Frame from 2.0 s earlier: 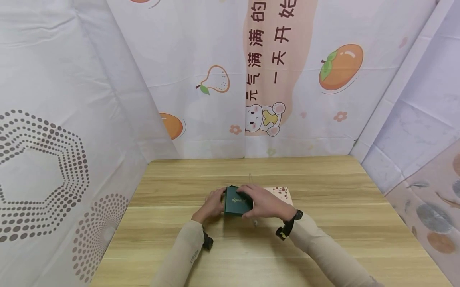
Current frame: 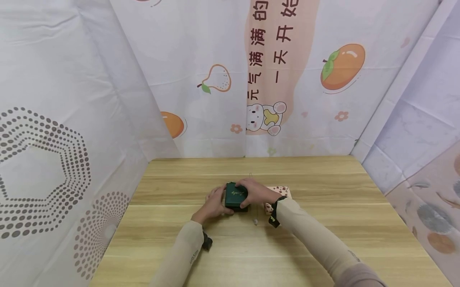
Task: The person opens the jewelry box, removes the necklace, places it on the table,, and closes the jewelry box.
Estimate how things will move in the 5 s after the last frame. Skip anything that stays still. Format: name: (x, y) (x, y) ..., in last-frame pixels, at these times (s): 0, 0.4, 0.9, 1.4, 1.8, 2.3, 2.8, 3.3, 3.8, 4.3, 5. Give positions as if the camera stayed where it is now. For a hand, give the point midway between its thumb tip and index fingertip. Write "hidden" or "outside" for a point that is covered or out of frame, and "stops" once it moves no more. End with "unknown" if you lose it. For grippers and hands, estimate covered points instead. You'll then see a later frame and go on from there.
right hand: (235, 198) (235, 199) (235, 201) (234, 203) (235, 204) (235, 204) (234, 203) (235, 204) (235, 204) (240, 199) (247, 191)

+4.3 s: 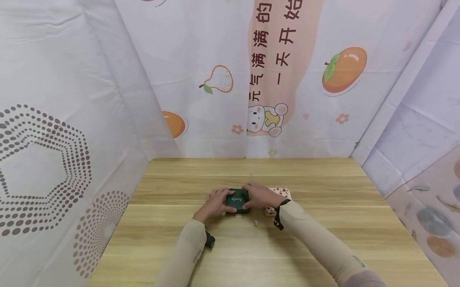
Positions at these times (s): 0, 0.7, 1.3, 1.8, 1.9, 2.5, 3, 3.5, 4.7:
cream floral box lid: (282, 194) (282, 194) (282, 194) (282, 194) (282, 194) (275, 198) (273, 198) (273, 198) (278, 200)
right hand: (240, 200) (248, 192) (258, 187) (268, 191) (270, 194) (275, 202) stops

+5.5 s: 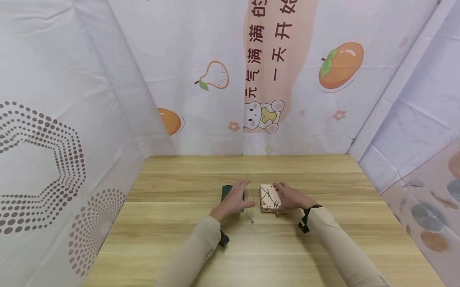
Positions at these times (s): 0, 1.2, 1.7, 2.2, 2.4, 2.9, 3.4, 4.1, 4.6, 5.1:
cream floral box lid: (272, 198) (273, 197) (273, 197) (273, 196) (274, 195) (274, 193) (274, 193) (274, 192) (275, 191) (281, 188)
cream box base with black lining: (270, 211) (273, 210) (273, 211) (274, 209) (275, 209) (276, 207) (277, 208) (276, 207) (275, 206) (268, 194)
left hand: (252, 193) (266, 201) (266, 200) (267, 198) (267, 197) stops
right hand: (273, 200) (274, 200) (274, 200) (275, 198) (276, 197) (276, 196) (274, 196) (275, 194) (276, 193) (281, 190)

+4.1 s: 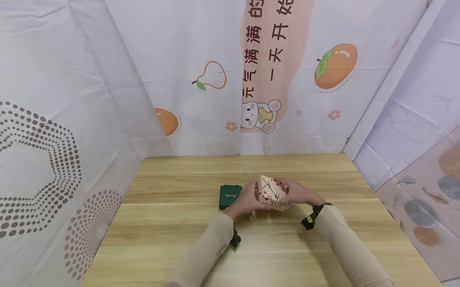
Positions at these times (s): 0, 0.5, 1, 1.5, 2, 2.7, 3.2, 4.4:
cream floral box lid: (272, 191) (273, 190) (279, 187) (283, 194) (284, 208) (280, 235) (280, 239) (284, 239)
cream box base with black lining: (275, 206) (274, 205) (266, 193) (265, 190) (268, 188) stops
right hand: (273, 193) (274, 192) (279, 189) (284, 195) (286, 209) (282, 237) (282, 243) (287, 225)

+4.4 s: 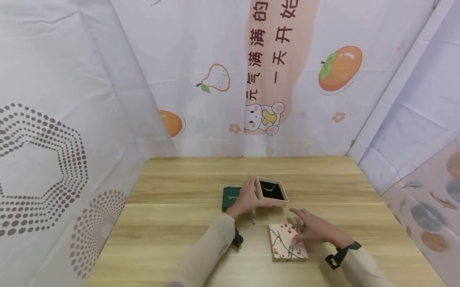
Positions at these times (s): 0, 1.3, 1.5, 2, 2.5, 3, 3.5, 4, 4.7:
silver necklace with curved pendant: (270, 190) (272, 191) (272, 192) (273, 193) (274, 194) (274, 193) (275, 193) stops
right hand: (290, 228) (287, 201) (286, 197) (284, 194) (283, 194) (280, 195) (280, 197) stops

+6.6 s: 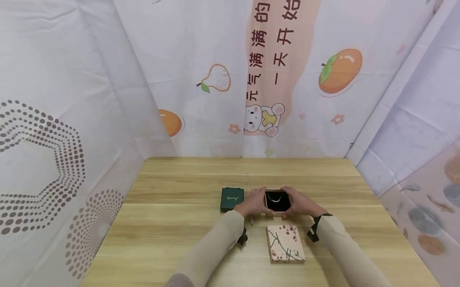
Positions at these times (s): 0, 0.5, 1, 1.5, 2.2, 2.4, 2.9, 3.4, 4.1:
right hand: (281, 204) (279, 200) (280, 192) (277, 197) (277, 204) (277, 205) (276, 206) stops

